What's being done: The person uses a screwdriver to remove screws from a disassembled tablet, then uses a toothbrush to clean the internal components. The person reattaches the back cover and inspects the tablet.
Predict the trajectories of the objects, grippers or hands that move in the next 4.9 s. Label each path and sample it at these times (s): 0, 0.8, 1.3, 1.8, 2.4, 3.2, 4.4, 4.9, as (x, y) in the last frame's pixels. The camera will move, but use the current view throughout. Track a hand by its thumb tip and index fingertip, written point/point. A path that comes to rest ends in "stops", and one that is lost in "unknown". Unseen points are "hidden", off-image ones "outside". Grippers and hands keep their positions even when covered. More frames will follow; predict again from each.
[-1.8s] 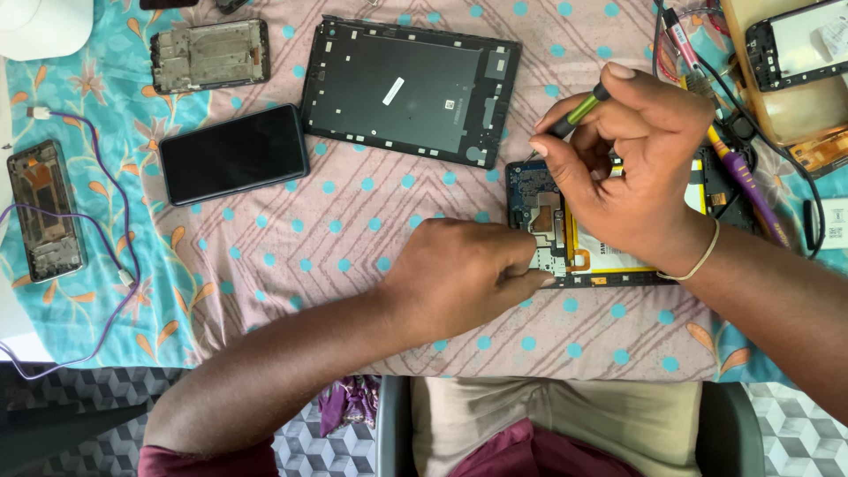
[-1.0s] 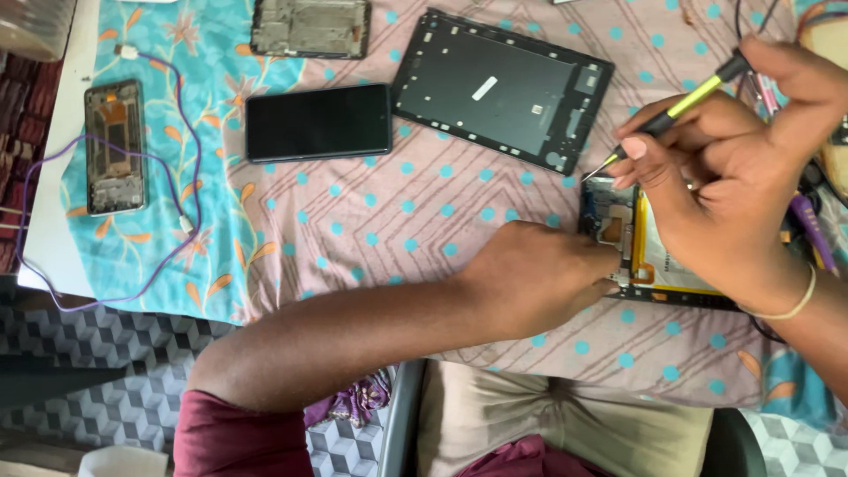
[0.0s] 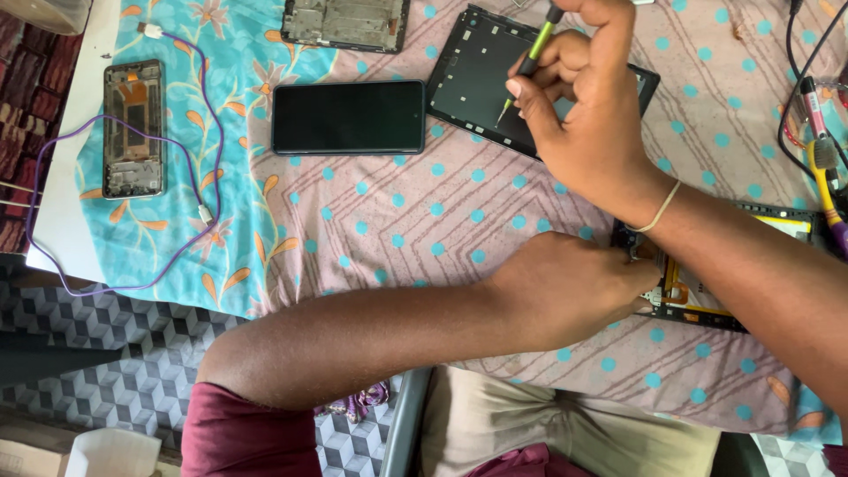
green and black precision screwdriver: (531, 58) (758, 155) (746, 181) (738, 191) (714, 209) (716, 210) (713, 230) (711, 233)
left hand: (632, 305)/(626, 286) (651, 315)/(608, 299) (649, 314)/(600, 300) (651, 311)/(602, 297) (646, 312)/(588, 298) stops
right hand: (518, 81)/(568, 16) (733, 178)/(825, 114) (723, 207)/(807, 138) (714, 222)/(792, 155) (696, 234)/(771, 170) (697, 236)/(778, 174) (680, 254)/(756, 186) (665, 260)/(745, 192)

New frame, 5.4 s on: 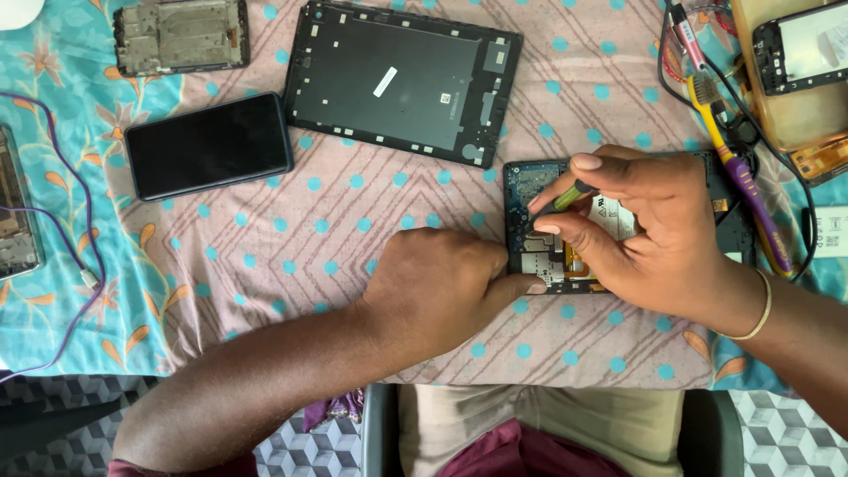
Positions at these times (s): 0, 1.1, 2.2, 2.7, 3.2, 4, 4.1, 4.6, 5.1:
green and black precision screwdriver: (562, 201) (567, 212) (590, 231) (573, 237) (563, 238) (558, 248) (563, 243) (568, 237) (565, 246)
left hand: (535, 293)/(480, 288) (526, 282)/(479, 277) (516, 267)/(499, 247) (519, 270)/(496, 247) (518, 265)/(498, 244) (518, 264)/(498, 243) (518, 264)/(498, 243) (517, 282)/(503, 238) (517, 281)/(499, 241)
right hand: (549, 228)/(567, 153) (543, 239)/(564, 169) (538, 267)/(568, 228) (540, 257)/(555, 214) (537, 258)/(565, 223) (543, 265)/(569, 235) (537, 265)/(572, 222) (561, 262)/(576, 218) (561, 263)/(561, 226)

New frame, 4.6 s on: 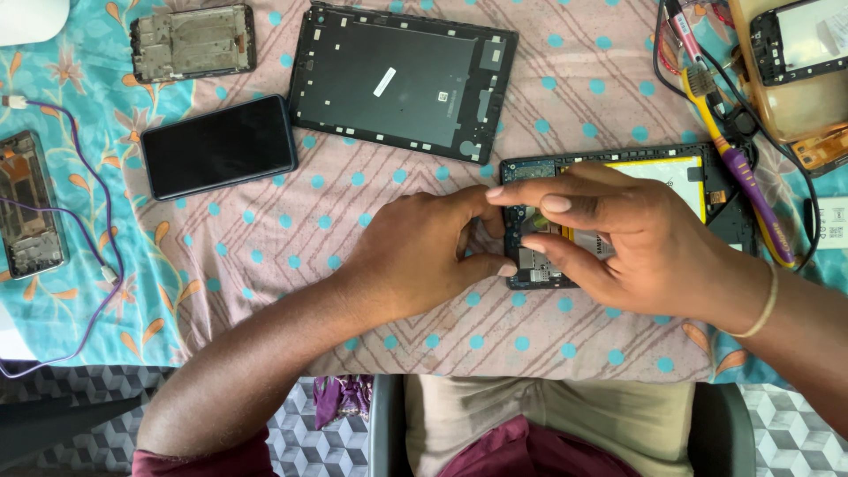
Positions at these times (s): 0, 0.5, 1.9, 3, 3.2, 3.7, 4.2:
green and black precision screwdriver: (541, 221) (537, 230) (536, 224) (575, 206) (630, 155) (594, 141) (384, 65)
left hand: (503, 273)/(490, 230) (502, 272)/(485, 233) (503, 272)/(483, 232) (504, 256)/(480, 238) (509, 241)/(479, 230) (495, 234)/(470, 229) (503, 276)/(479, 231)
right hand: (542, 251)/(535, 196) (542, 251)/(522, 204) (532, 251)/(530, 203) (564, 219)/(572, 191) (602, 177)/(709, 96) (583, 160)/(659, 81) (384, 75)/(406, 4)

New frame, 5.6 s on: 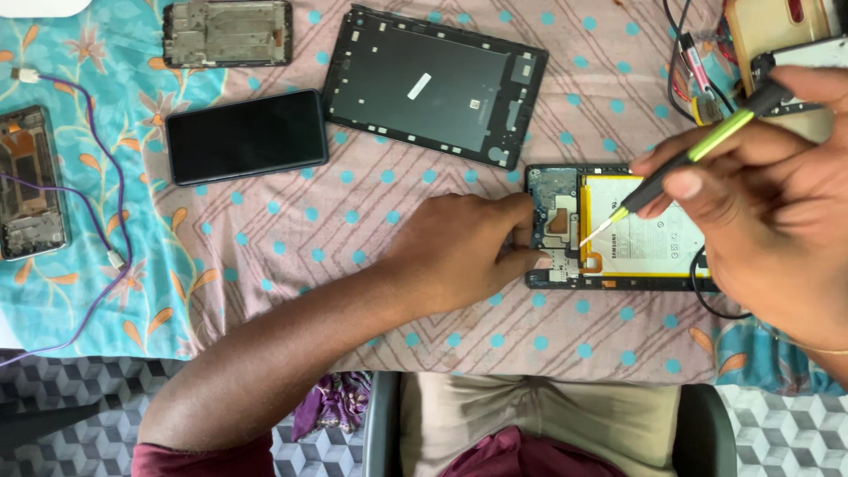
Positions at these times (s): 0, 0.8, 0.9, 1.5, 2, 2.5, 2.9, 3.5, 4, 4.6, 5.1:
green and black precision screwdriver: (685, 159) (647, 233) (634, 242) (621, 262) (621, 262) (617, 261) (616, 259) (617, 261) (613, 267) (611, 272) (597, 282)
left hand: (536, 263)/(516, 239) (555, 267)/(519, 237) (551, 268)/(515, 245) (553, 276)/(507, 266) (552, 280)/(502, 269) (553, 278)/(503, 267) (555, 280)/(502, 269) (553, 279)/(500, 269) stops
right hand: (681, 175)/(747, 94) (641, 253)/(643, 215) (632, 262)/(632, 219) (615, 287)/(665, 205) (619, 282)/(670, 204) (621, 285)/(657, 208) (620, 284)/(665, 202) (617, 295)/(659, 224) (606, 299)/(645, 225) (597, 298)/(633, 246) (607, 304)/(600, 270)

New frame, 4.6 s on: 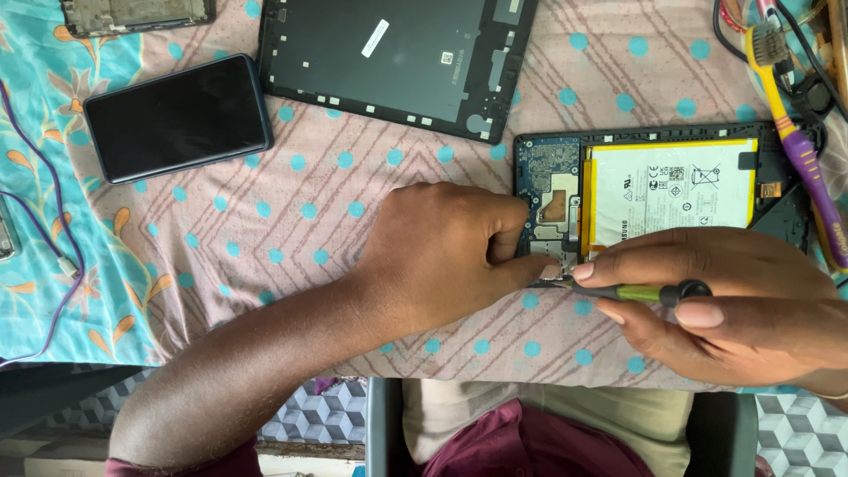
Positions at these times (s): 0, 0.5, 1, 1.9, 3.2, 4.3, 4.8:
green and black precision screwdriver: (620, 291) (601, 300) (582, 301) (580, 296) (585, 306) (581, 300) (579, 297)
right hand: (603, 310)/(651, 278) (615, 317)/(602, 299) (604, 311)/(576, 299) (588, 306)/(595, 293) (570, 316)/(570, 297) (584, 322)/(591, 313) (580, 314)/(568, 300)

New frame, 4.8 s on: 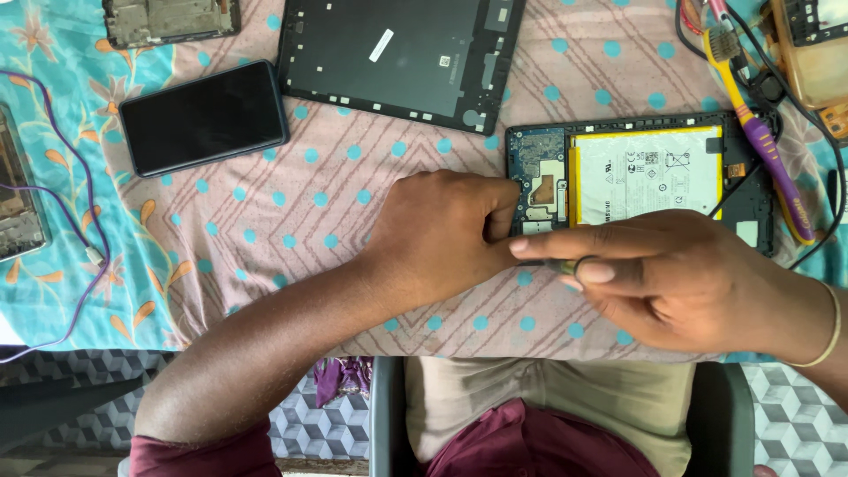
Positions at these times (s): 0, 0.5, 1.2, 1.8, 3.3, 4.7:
green and black precision screwdriver: (564, 265) (566, 262) (569, 264) (565, 257) (568, 268) (599, 244)
right hand: (570, 289)/(551, 258) (579, 282)/(569, 253) (579, 269)/(552, 252) (550, 284)/(562, 235) (556, 287)/(563, 263) (580, 263)/(600, 198)

